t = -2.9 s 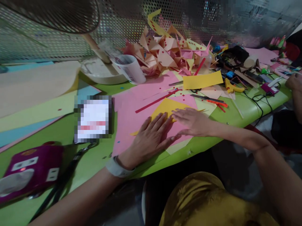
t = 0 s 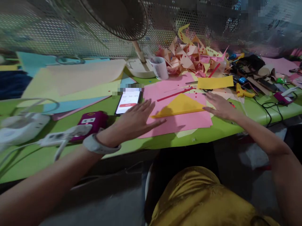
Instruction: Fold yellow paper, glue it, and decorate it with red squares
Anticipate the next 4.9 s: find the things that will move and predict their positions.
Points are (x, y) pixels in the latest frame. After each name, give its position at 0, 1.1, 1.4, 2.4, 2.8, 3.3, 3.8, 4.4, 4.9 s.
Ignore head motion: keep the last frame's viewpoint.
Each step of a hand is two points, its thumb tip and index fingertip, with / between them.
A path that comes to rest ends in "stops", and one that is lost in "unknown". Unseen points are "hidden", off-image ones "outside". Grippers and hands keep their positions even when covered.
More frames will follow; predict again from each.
left hand: (162, 120)/(161, 107) (185, 116)/(178, 120) (187, 117)/(177, 119) (187, 117)/(175, 120) (159, 119)/(141, 128) (169, 110)/(167, 110) (174, 113)/(175, 114) (174, 108)/(180, 107) (187, 120)/(183, 106)
right hand: (201, 109)/(202, 100) (186, 116)/(195, 113) (185, 117)/(194, 113) (186, 114)/(196, 113) (186, 113)/(196, 113) (192, 112)/(192, 110) (194, 110)/(192, 112) (191, 107)/(191, 107) (186, 118)/(185, 107)

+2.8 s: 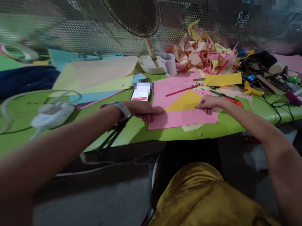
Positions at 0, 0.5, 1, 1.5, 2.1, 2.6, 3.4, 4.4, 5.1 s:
left hand: (167, 114)/(150, 121) (177, 106)/(175, 105) (181, 109)/(182, 110) (182, 104)/(187, 104) (193, 116)/(190, 102) (194, 117)/(190, 103) (195, 117)/(192, 103) (195, 118)/(191, 103) (189, 121)/(175, 102)
right hand: (193, 109)/(202, 110) (198, 109)/(198, 107) (201, 107)/(199, 109) (198, 104)/(197, 104) (192, 115)/(191, 103) (195, 114)/(191, 108) (195, 115)/(192, 106) (196, 116)/(192, 108) (197, 117)/(196, 107)

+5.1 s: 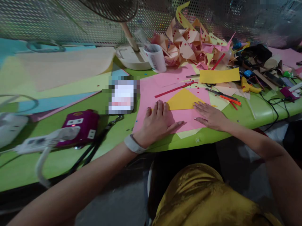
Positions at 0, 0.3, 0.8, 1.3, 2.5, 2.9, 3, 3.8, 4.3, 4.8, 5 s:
folded yellow paper triangle: (184, 100) (184, 100) (183, 100) (181, 99) (185, 98) (185, 100) (184, 100) (181, 100) (173, 85) (177, 95) (178, 94)
left hand: (185, 124)/(168, 103) (181, 125)/(171, 104) (181, 124)/(174, 106) (181, 124)/(173, 104) (185, 107)/(174, 113) (186, 111)/(172, 116) (180, 111)/(165, 117) (163, 104)/(148, 114) (180, 88)/(180, 97) (175, 92)/(177, 97) (178, 94)/(177, 99)
right hand: (194, 120)/(192, 107) (204, 118)/(204, 104) (193, 103)/(199, 106) (178, 113)/(190, 112) (189, 110)/(197, 109) (189, 111)/(199, 109) (190, 110)/(198, 109) (192, 110)/(195, 105) (180, 99)/(189, 100) (193, 103)/(174, 97) (189, 108)/(172, 107)

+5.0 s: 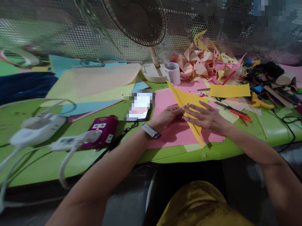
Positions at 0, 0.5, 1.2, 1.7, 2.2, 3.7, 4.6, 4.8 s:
folded yellow paper triangle: (190, 107) (192, 107) (195, 108) (198, 110) (199, 114) (203, 122) stops
left hand: (189, 107)/(188, 111) (190, 108)/(189, 111) (194, 112)/(195, 112) (196, 124)/(201, 120) (201, 125)/(203, 122) (201, 119)/(190, 130) stops
right hand: (198, 120)/(183, 119) (196, 122)/(185, 123) (197, 126)/(188, 128) (193, 115)/(199, 112) (197, 109)/(200, 105) (195, 112)/(203, 117) (195, 112)/(202, 117) (197, 110)/(202, 116)

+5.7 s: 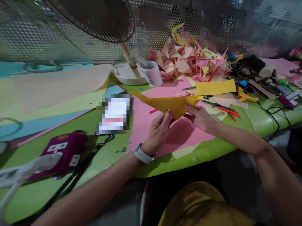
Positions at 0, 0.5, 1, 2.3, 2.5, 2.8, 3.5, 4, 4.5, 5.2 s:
folded yellow paper triangle: (174, 105) (175, 104) (176, 104) (173, 104) (175, 104) (174, 104) (172, 107) (172, 107) (173, 107) (173, 113)
left hand: (172, 110)/(179, 110) (172, 109)/(178, 113) (171, 107)/(177, 112) (172, 108)/(177, 114) (172, 108)/(178, 112) (169, 108)/(175, 112) (180, 112)/(182, 114) (182, 118)/(181, 118) (180, 120)/(180, 118) (179, 130)/(178, 127)
right hand: (185, 106)/(182, 104) (184, 107)/(183, 106) (195, 93)/(195, 97) (181, 108)/(183, 110) (188, 100)/(189, 102) (203, 84)/(201, 90) (180, 111)/(186, 115) (179, 111)/(187, 116) (180, 112)/(186, 115) (192, 92)/(192, 110)

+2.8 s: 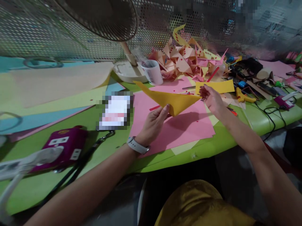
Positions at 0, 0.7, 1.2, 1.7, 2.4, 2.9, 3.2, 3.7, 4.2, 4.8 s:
folded yellow paper triangle: (174, 102) (173, 104) (173, 105) (173, 105) (173, 110) (181, 104) (179, 102) (175, 99) (174, 98) (167, 93)
yellow rectangular paper strip: (216, 87) (216, 87) (216, 87) (216, 87) (216, 87) (216, 87) (216, 87) (216, 87) (211, 89) (202, 73)
left hand: (170, 105)/(175, 110) (180, 109)/(182, 112) (181, 116)/(180, 116) (180, 118)/(180, 116) (178, 127)/(178, 124) (180, 116)/(178, 104) (172, 106)/(173, 109) (169, 104)/(169, 106) (168, 103)/(168, 106) (160, 99)/(162, 99)
right hand: (203, 84)/(200, 90) (180, 109)/(186, 113) (179, 109)/(187, 114) (180, 109)/(186, 113) (192, 91)/(192, 108) (186, 103)/(193, 108) (190, 92)/(194, 102) (212, 96)/(211, 93) (224, 84)/(231, 77) (217, 70)/(217, 70)

